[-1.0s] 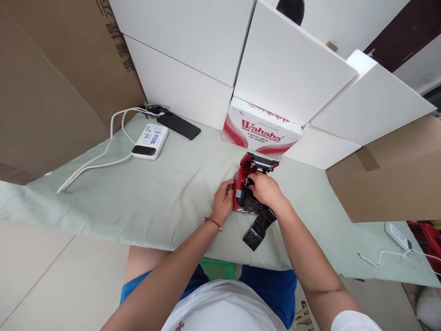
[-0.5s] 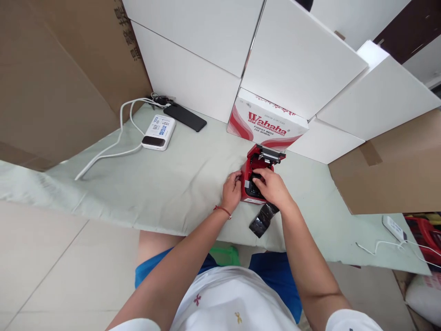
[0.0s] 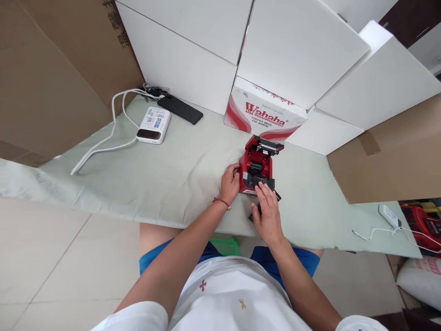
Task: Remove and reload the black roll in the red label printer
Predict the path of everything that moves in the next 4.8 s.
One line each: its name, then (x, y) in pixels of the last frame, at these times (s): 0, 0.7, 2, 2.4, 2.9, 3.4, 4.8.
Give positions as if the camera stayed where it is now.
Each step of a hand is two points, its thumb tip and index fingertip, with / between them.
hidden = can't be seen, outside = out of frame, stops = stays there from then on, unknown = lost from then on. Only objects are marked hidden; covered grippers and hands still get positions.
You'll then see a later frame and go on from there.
black label roll with white core: (274, 198) (274, 198) (274, 198) (274, 198) (274, 198) (274, 198) (283, 189)
left hand: (236, 172)/(241, 166) (247, 141)/(247, 135) (250, 166)/(249, 161) (247, 170)/(237, 146) (247, 172)/(242, 150) (247, 175)/(245, 152) (247, 174)/(245, 154)
right hand: (255, 203)/(254, 184) (254, 206)/(257, 188) (253, 204)/(251, 188) (253, 204)/(249, 189) (264, 201)/(266, 185) (262, 168)/(256, 166) (281, 195)/(269, 188)

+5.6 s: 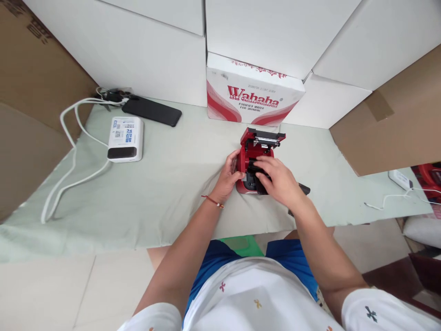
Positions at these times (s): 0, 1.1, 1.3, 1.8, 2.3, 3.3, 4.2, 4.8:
black label roll with white core: (303, 190) (303, 190) (303, 190) (303, 190) (303, 190) hidden (304, 205) (256, 165)
black label roll with white core: (256, 169) hidden hidden hidden (256, 166) (294, 202) (270, 208) (270, 208)
left hand: (246, 174)/(240, 151) (240, 161)/(250, 161) (241, 161)/(250, 164) (247, 176)/(235, 145) (245, 175)/(235, 146) (245, 174)/(241, 150) stops
right hand: (258, 174)/(250, 165) (262, 206)/(252, 189) (261, 205)/(252, 189) (261, 205)/(253, 188) (269, 193)/(261, 188) (295, 191)/(291, 188) (308, 206)/(300, 200) (262, 165)/(255, 157)

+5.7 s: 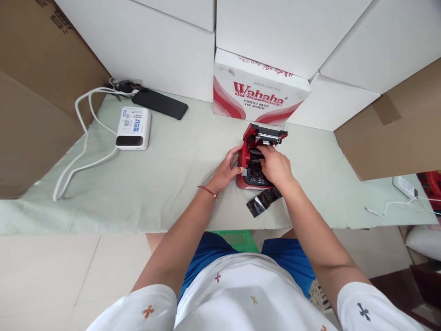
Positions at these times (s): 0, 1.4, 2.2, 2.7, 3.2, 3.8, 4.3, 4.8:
left hand: (246, 169)/(244, 147) (245, 162)/(242, 140) (240, 154)/(253, 160) (249, 170)/(253, 161) (249, 168)/(239, 137) (248, 170)/(242, 142) (248, 169)/(245, 144) (247, 171)/(248, 147)
right hand: (263, 160)/(255, 147) (262, 198)/(253, 183) (262, 199)/(255, 183) (262, 199)/(254, 183) (262, 199)/(254, 184) (269, 188)/(263, 179) (260, 162)/(257, 158) (267, 165)/(262, 156)

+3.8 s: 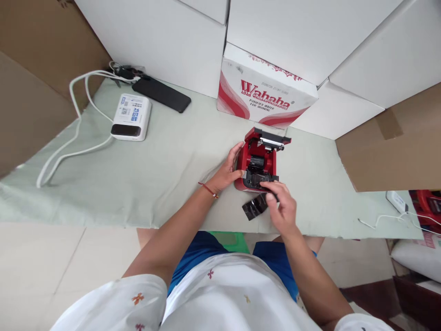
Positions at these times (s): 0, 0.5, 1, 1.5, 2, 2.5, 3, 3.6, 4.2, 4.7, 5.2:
red label printer with black lid: (258, 162) (256, 160) (259, 164) (257, 165) (258, 164) (261, 165) (260, 165) (257, 164) (260, 164) (262, 166) (263, 170)
black label roll with white core: (257, 163) (255, 162) (259, 165) (260, 164) (290, 176) (288, 203) (289, 205) stops
black label roll with white core: (258, 205) (258, 205) (258, 205) (258, 205) (258, 205) (258, 205) (279, 201) (257, 167) stops
left hand: (247, 173)/(244, 143) (247, 172)/(246, 145) (246, 173)/(248, 149) (246, 173)/(249, 149) (246, 172)/(248, 149) (246, 172)/(248, 150) (246, 172)/(248, 149) (245, 173)/(248, 150) (245, 172)/(248, 150) (256, 138)/(261, 129) (244, 167)/(255, 171)
right hand: (267, 193)/(262, 183) (260, 165)/(257, 160) (267, 168)/(262, 159) (262, 167)/(263, 159) (292, 182)/(290, 176) (287, 193)/(285, 188) (279, 200)/(270, 190) (263, 165)/(257, 155) (255, 209)/(247, 193) (253, 209)/(244, 202) (254, 209)/(245, 204)

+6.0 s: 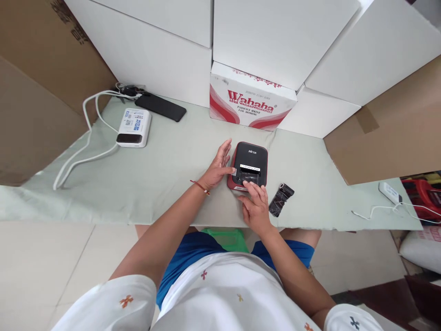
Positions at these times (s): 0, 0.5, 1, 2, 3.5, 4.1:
black label roll with white core: (281, 198) (281, 198) (281, 198) (281, 198) (284, 192) (267, 177)
black label roll with white core: (248, 162) (248, 162) (248, 162) (249, 163) (270, 189) (270, 189)
left hand: (238, 168)/(233, 140) (237, 170)/(232, 145) (237, 170)/(236, 150) stops
right hand: (245, 203)/(237, 199) (246, 203)/(237, 199) (252, 160)/(248, 157) (252, 164)/(252, 155) (286, 188)/(285, 182) (268, 179)/(264, 169)

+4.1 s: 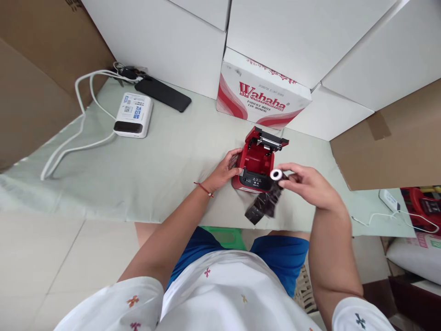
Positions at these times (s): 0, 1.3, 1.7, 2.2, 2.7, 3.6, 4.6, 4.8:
black label roll with white core: (278, 181) (256, 166) stops
left hand: (244, 170)/(244, 150) (244, 168)/(245, 149) (258, 131)/(260, 117) (245, 154)/(255, 161) (247, 163)/(252, 166) (244, 169)/(243, 148) (244, 170)/(244, 151) (243, 169)/(244, 151)
right hand: (279, 184)/(274, 172) (250, 205)/(249, 183) (249, 205)/(248, 183) (249, 204)/(250, 183) (249, 203)/(250, 183) (249, 202)/(249, 182) (258, 166)/(255, 157) (257, 164)/(256, 156)

